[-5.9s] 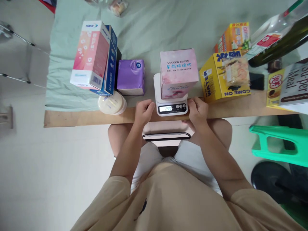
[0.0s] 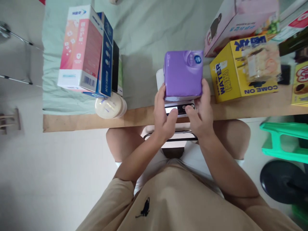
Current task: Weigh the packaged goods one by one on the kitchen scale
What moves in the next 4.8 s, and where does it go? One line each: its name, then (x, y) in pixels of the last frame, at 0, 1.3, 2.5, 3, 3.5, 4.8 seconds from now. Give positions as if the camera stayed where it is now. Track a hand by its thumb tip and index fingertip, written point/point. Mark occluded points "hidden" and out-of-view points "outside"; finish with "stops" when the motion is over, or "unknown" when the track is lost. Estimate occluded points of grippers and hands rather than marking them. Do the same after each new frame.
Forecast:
purple tissue pack: (183, 74) (182, 75) (188, 38) (194, 21) (197, 30) (197, 30)
pink toothpaste box: (80, 49) (80, 49) (80, 49) (80, 49) (80, 49) (122, 44)
left hand: (175, 109)/(170, 86) (155, 108)/(145, 116) unknown
right hand: (187, 108)/(201, 78) (214, 95)/(200, 104) (191, 63)/(198, 44) (186, 33)/(195, 20) (192, 51)/(190, 54) (121, 109)/(132, 57)

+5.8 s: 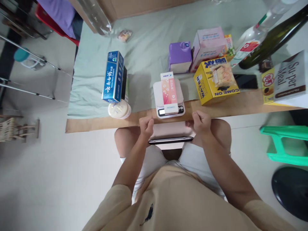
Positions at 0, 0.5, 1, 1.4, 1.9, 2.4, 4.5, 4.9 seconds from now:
pink toothpaste box: (169, 92) (169, 92) (169, 92) (168, 91) (168, 90) (193, 85) (193, 90) (193, 90)
blue toothpaste box: (113, 76) (113, 76) (113, 76) (113, 76) (113, 76) (113, 76) (113, 74) (125, 79)
left hand: (154, 118)/(149, 128) (160, 120)/(156, 128) (160, 122)/(156, 128) (158, 121)/(157, 126) (168, 113)/(165, 97) (196, 113)/(190, 94) (95, 94)/(100, 86) (121, 104)/(121, 87)

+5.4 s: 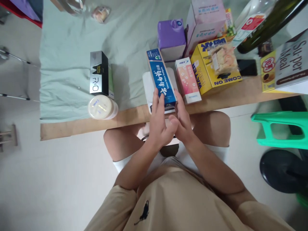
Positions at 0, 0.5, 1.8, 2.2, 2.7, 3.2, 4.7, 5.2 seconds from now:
blue toothpaste box: (160, 78) (161, 81) (161, 81) (161, 81) (161, 82) (175, 85) (195, 77) (195, 77)
left hand: (173, 123)/(165, 92) (147, 114)/(150, 110) (148, 111)/(141, 123) (147, 114)/(149, 114) (165, 120)/(157, 99) (185, 135)/(177, 106) unknown
right hand: (169, 116)/(173, 90) (178, 118)/(174, 105) (171, 118)/(178, 126) (177, 118)/(176, 120) (167, 116)/(170, 94) (182, 125)/(185, 101) unknown

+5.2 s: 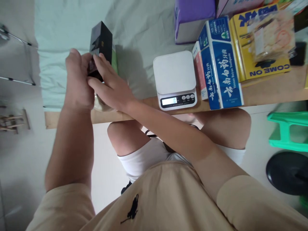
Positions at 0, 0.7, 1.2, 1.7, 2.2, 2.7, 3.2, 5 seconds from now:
black and silver R&O box: (100, 48) (184, 75) (181, 69) (180, 71) (180, 71) (180, 71) (180, 73) (239, 59)
right hand: (89, 74)/(93, 56) (187, 126)/(196, 90) (186, 110)/(186, 81) (193, 112)/(198, 123) (189, 112)/(196, 123) (192, 113)/(192, 122) (185, 111)/(190, 84) (106, 89)/(109, 74)

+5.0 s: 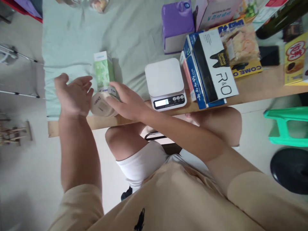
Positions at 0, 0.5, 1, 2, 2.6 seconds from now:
light green toothpaste box: (103, 71) (101, 67) (113, 49) (169, 78) (169, 78)
left hand: (64, 63)/(88, 79) (77, 60)/(93, 79) (133, 83)/(125, 71) (162, 126)/(154, 135) (158, 115)/(152, 127)
right hand: (104, 97)/(107, 84) (82, 83)/(92, 76) (110, 83)/(113, 68) (182, 117)/(189, 127) (174, 117)/(184, 126)

